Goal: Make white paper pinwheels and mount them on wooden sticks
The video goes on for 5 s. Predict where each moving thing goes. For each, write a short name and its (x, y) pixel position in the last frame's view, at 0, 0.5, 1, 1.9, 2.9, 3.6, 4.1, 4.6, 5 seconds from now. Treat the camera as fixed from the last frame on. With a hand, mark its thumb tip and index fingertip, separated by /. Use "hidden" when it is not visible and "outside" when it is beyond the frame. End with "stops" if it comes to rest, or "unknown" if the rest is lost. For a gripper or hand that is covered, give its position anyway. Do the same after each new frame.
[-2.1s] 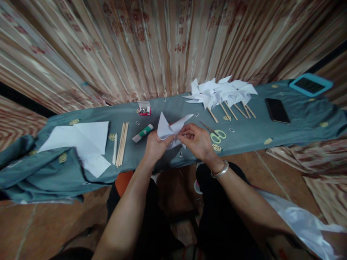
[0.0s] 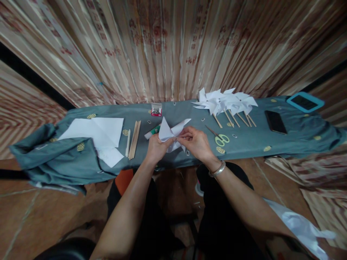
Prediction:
white paper pinwheel: (173, 134) (173, 132) (174, 133) (177, 134) (178, 135) (180, 135) stops
right hand: (177, 139)/(179, 136) (179, 136)/(184, 123) (177, 137)/(186, 121) (178, 137)/(180, 137) (180, 140)/(181, 137) stops

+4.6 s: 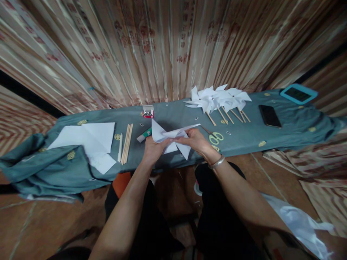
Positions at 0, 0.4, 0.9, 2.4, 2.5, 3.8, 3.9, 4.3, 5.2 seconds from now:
white paper pinwheel: (172, 138) (173, 138) (173, 139) (172, 137) (172, 137) (174, 135) (174, 136) (174, 136) (181, 148)
wooden stick: hidden hidden hidden hidden hidden hidden hidden (132, 137) (161, 132)
left hand: (173, 139)/(169, 138) (172, 140)/(168, 138) (172, 140)/(167, 138) (174, 140)/(170, 136) (174, 140)/(170, 135) (126, 148)/(130, 143) (126, 148)/(129, 143) (125, 149)/(128, 143) (159, 143)/(160, 142)
right hand: (172, 141)/(174, 139) (174, 142)/(174, 139) (174, 141)/(173, 140) (174, 140)/(173, 138) (174, 140)/(173, 138) (176, 137)/(176, 135) (177, 137)/(177, 135) (177, 137)/(177, 135) (181, 144)/(179, 144)

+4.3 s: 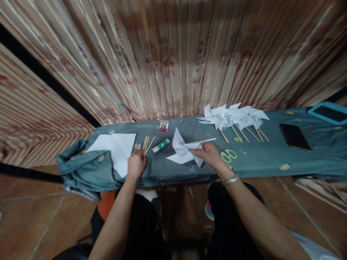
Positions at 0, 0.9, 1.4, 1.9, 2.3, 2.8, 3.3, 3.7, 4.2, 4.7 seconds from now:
white paper pinwheel: (186, 149) (191, 161) (201, 158) (201, 158) (201, 157) (200, 154) (192, 150) (189, 149) (183, 154) (186, 163)
wooden stick: (149, 147) (175, 145) (184, 154) (186, 155) (186, 156) (186, 156) hidden hidden hidden (176, 197)
left hand: (142, 156)/(145, 152) (171, 155)/(173, 154) (178, 161)/(178, 160) (179, 161)/(178, 161) (179, 161)/(177, 161) (178, 163)/(177, 161) (176, 165)/(176, 165) (175, 167)/(175, 166) (176, 176)/(174, 176) (182, 188)/(180, 184)
right hand: (188, 151)/(188, 149) (191, 158)/(189, 158) (204, 154)/(198, 152) (205, 153)/(199, 152) (206, 152)/(199, 152) (204, 152)/(201, 151) (193, 149)/(194, 147) (191, 149)/(191, 147) (182, 155)/(186, 155) (186, 164)/(190, 160)

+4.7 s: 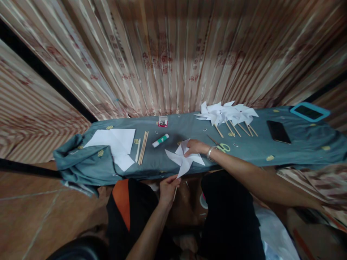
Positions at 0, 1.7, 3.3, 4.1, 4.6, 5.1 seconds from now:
white paper pinwheel: (184, 157) (184, 156) (183, 156) (183, 152) (181, 138) (187, 117)
wooden stick: (177, 186) (179, 185) (176, 183) (179, 178) (177, 162) (183, 139)
left hand: (182, 178)/(180, 175) (184, 177)/(182, 177) (181, 176)/(179, 176) (181, 179)/(180, 178) (180, 163)/(178, 162) (186, 140)/(183, 140)
right hand: (185, 157)/(188, 154) (184, 158)/(183, 152) (184, 158)/(184, 153) (183, 154)/(186, 152) (191, 123)/(191, 132) (204, 120)/(199, 126)

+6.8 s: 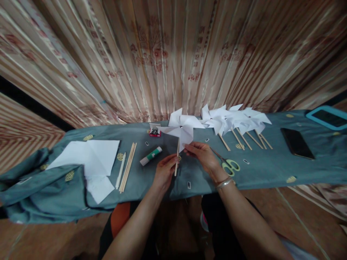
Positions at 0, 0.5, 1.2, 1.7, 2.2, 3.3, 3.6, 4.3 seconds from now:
right hand: (184, 145)/(185, 150) (197, 135)/(199, 145) (199, 134)/(201, 141) (190, 141)/(191, 147) (189, 143)/(190, 152) (197, 138)/(199, 141) (195, 140)/(196, 144) (187, 144)/(187, 149)

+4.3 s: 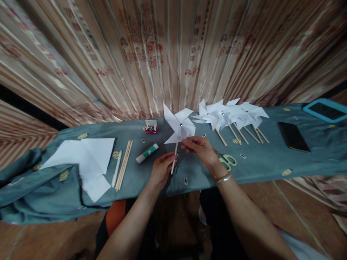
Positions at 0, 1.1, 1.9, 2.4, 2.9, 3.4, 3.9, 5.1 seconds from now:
right hand: (182, 140)/(183, 145) (193, 134)/(194, 136) (184, 138)/(184, 142) (195, 130)/(195, 136) (198, 130)/(198, 132) (193, 133)/(193, 138) (186, 138)/(187, 146) (177, 144)/(177, 153)

